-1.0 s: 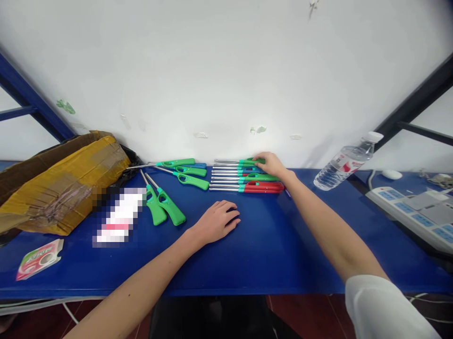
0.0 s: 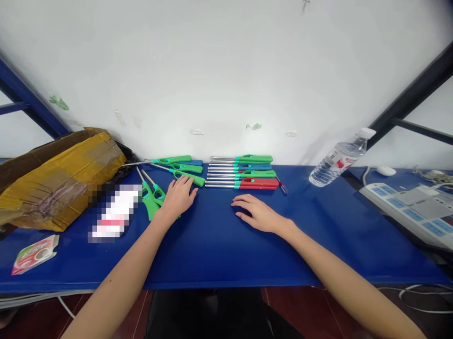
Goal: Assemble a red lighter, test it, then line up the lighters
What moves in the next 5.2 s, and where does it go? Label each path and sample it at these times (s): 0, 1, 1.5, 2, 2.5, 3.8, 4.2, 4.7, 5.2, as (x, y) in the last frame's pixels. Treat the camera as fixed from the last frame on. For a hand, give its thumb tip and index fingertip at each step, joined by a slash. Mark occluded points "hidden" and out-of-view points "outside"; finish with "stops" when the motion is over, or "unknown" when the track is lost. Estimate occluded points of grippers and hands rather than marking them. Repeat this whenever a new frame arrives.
green long-neck utility lighter: (182, 175) (177, 180) (178, 182) (178, 182) (178, 182) (178, 182) (177, 181) (180, 184) (187, 189)
left hand: (195, 188)/(195, 179) (198, 187)/(200, 184) (212, 195)/(213, 194) (212, 197)/(214, 190) (213, 197)/(215, 188) (185, 180)/(177, 170) (193, 191)/(194, 185) (189, 196)/(200, 188) (202, 197)/(210, 190)
right hand: (238, 214)/(230, 208) (240, 209)/(233, 199) stops

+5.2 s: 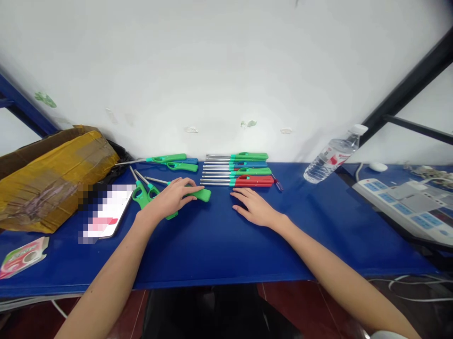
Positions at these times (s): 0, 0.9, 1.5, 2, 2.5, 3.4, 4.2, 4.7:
green long-neck utility lighter: (180, 187) (213, 186) (218, 192) (232, 174) (236, 161) stops
left hand: (196, 195)/(205, 189) (200, 186)/(206, 174) (208, 193)/(214, 185) (215, 194)/(218, 180) (216, 198)/(220, 190) (218, 199)/(221, 193) stops
right hand: (234, 206)/(228, 195) (245, 196)/(236, 187) (235, 201)/(228, 188) (251, 179)/(241, 169) (248, 163)/(240, 158) (249, 165)/(243, 162) stops

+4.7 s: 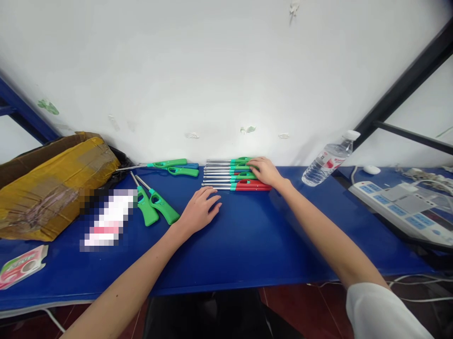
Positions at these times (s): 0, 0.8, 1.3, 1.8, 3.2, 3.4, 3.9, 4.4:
green long-neck utility lighter: (157, 201) (157, 201) (157, 201) (156, 197) (173, 195) (190, 189) (209, 182) (214, 186)
left hand: (219, 203)/(223, 199) (220, 204)/(223, 200) (204, 194)/(204, 189) (188, 189)/(183, 179) (177, 185)/(185, 171) (191, 181)/(195, 172) (201, 189)/(206, 178) (204, 191)/(208, 180)
right hand: (251, 168)/(245, 166) (252, 168)/(246, 164) (238, 211)/(230, 202) (238, 211)/(232, 202) (237, 212)/(229, 202) (218, 218)/(214, 195) (230, 197)/(223, 180) (238, 194)/(224, 183)

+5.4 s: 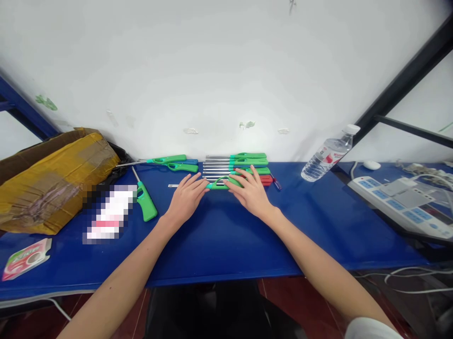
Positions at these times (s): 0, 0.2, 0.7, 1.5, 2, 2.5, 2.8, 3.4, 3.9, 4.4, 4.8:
green long-neck utility lighter: (213, 185) (214, 185) (237, 167) (237, 171) (238, 169) stops
green long-neck utility lighter: (143, 197) (143, 197) (143, 197) (143, 197) (143, 197) (143, 197) (142, 197) (153, 192) (179, 192) (201, 199) (208, 199)
left hand: (207, 189)/(211, 184) (209, 190)/(212, 181) (214, 194)/(217, 185) (214, 195)/(219, 188) (215, 195)/(219, 189) (201, 187)/(199, 182) (182, 183)/(172, 180) (183, 182)/(174, 179) (177, 194)/(191, 186) (202, 198)/(206, 195) (214, 201)/(216, 196)
right hand: (232, 190)/(222, 182) (234, 187)/(225, 181) (250, 170)/(243, 166) (252, 171)/(246, 168) (251, 171)/(246, 168) (237, 193)/(230, 184) (225, 211)/(218, 200) (227, 208)/(219, 201) (228, 207)/(220, 201) (225, 209)/(220, 200) (228, 207)/(224, 198)

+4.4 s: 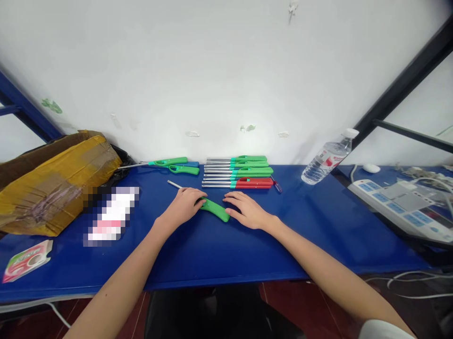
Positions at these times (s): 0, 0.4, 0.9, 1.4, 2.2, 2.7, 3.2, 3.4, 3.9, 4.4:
green long-neck utility lighter: (202, 202) (210, 202) (214, 203) (215, 203) (219, 198) (238, 178) stops
left hand: (203, 200)/(207, 197) (215, 203)/(217, 199) (218, 206)/(221, 202) (217, 206)/(221, 198) (216, 201)/(221, 197) (208, 192)/(210, 178) (212, 196)/(209, 179) stops
right hand: (226, 211)/(221, 202) (229, 209)/(225, 201) (239, 204)/(233, 201) (233, 206)/(225, 198) (237, 203)/(224, 198) (251, 184)/(241, 179) (252, 183)/(244, 179) stops

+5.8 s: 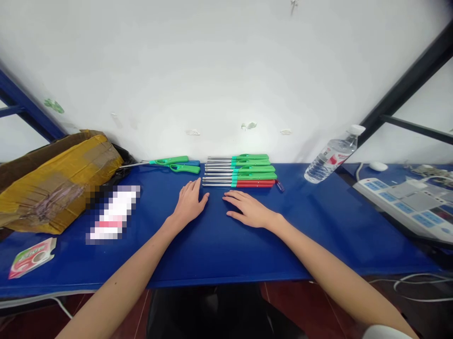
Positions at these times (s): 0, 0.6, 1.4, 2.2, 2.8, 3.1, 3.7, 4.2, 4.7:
green long-neck utility lighter: (176, 168) (176, 168) (175, 167) (173, 178) (172, 187) (184, 188) (211, 189) (216, 196) (219, 191)
left hand: (206, 194)/(201, 179) (206, 194)/(202, 179) (191, 178)/(188, 168) (184, 184)/(184, 177) (185, 192)/(193, 185) (201, 196)/(209, 187) (202, 193)/(208, 179) (207, 196)/(216, 182) (215, 196)/(219, 183)
right hand: (228, 214)/(222, 200) (228, 215)/(220, 200) (229, 213)/(222, 199) (229, 212)/(222, 199) (230, 212)/(222, 200) (229, 204)/(224, 190) (247, 190)/(237, 184) (230, 205)/(221, 192) (237, 196)/(227, 188)

